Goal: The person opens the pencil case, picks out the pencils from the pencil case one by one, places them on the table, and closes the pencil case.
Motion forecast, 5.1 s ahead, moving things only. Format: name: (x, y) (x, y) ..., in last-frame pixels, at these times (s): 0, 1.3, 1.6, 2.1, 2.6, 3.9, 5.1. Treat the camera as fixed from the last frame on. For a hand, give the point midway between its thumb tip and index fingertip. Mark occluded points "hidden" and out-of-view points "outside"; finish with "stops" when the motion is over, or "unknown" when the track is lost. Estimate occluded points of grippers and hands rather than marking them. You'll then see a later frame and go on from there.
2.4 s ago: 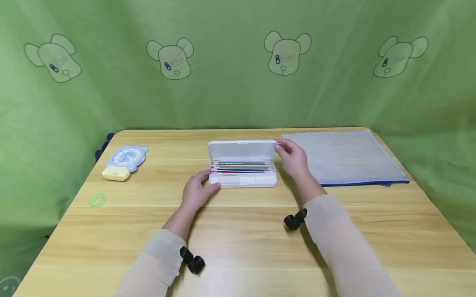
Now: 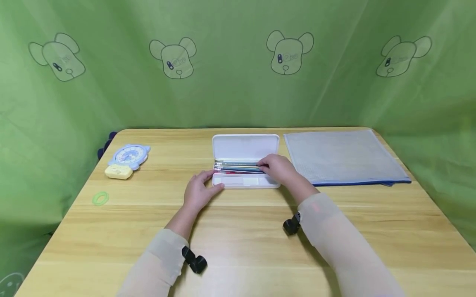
yellow striped pencil: (244, 167) (253, 170) (267, 186) (271, 198) stops
right hand: (270, 167) (291, 173) (299, 187) (302, 197) (301, 197) (274, 167) (273, 166)

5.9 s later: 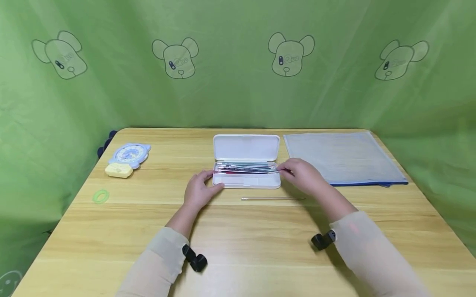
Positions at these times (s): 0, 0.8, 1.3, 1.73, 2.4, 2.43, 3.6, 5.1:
teal pencil: (253, 167) (274, 204) stops
dark blue pencil: hidden hidden hidden hidden hidden hidden (245, 167) (273, 195)
right hand: (290, 170) (303, 203) (303, 203) (302, 201) (279, 173) (278, 172) (273, 169) (302, 196)

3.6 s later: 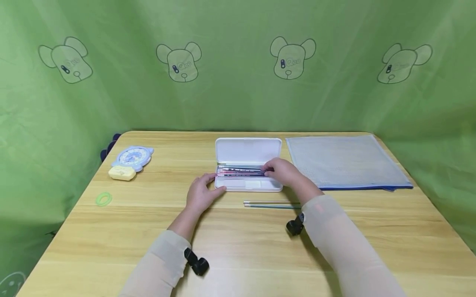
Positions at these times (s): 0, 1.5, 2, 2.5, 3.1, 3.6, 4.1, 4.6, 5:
dark blue pencil: (248, 170) (276, 199) (278, 212) stops
right hand: (275, 172) (305, 199) (309, 211) (308, 213) (305, 206) (289, 178) (277, 167) (275, 169) (275, 170)

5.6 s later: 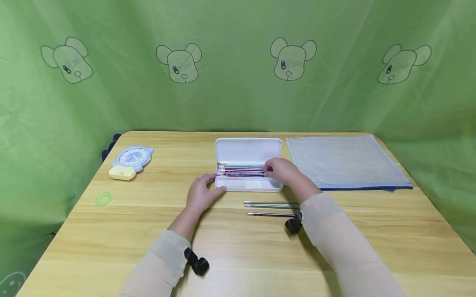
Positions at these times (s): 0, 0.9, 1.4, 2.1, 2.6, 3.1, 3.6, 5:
dark blue pencil: (248, 174) (249, 173) (256, 172) (274, 194) (279, 215) (280, 220) stops
right hand: (276, 174) (277, 175) (284, 174) (306, 197) (314, 217) (314, 221) (310, 207) (276, 172)

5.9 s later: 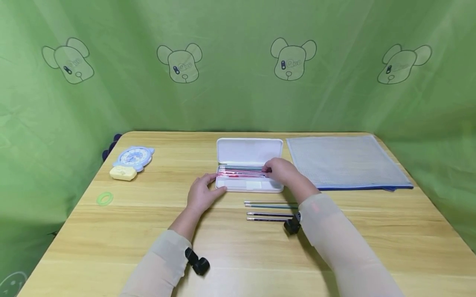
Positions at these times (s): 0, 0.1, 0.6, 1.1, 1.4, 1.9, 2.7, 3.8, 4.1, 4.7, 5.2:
red striped pencil: (250, 172) (250, 171) (251, 171) (256, 172) (267, 180) (278, 206) (283, 227) stops
right hand: (276, 173) (276, 173) (279, 172) (288, 174) (297, 183) (312, 207) (316, 226) (310, 209) (298, 185) (275, 168) (273, 171)

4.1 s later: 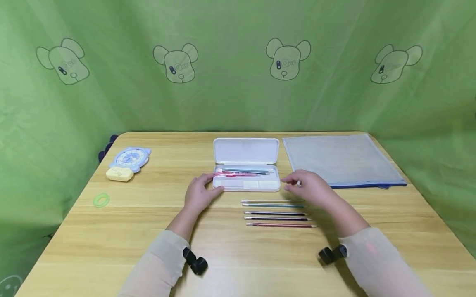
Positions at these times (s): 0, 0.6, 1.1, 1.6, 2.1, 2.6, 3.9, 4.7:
teal pencil: (248, 171) (248, 171) (247, 170) (247, 170) (249, 167) (261, 176) (281, 231) (281, 231)
right hand: (295, 184) (272, 168) (270, 171) (270, 171) (275, 168) (290, 178) (310, 228) (310, 228)

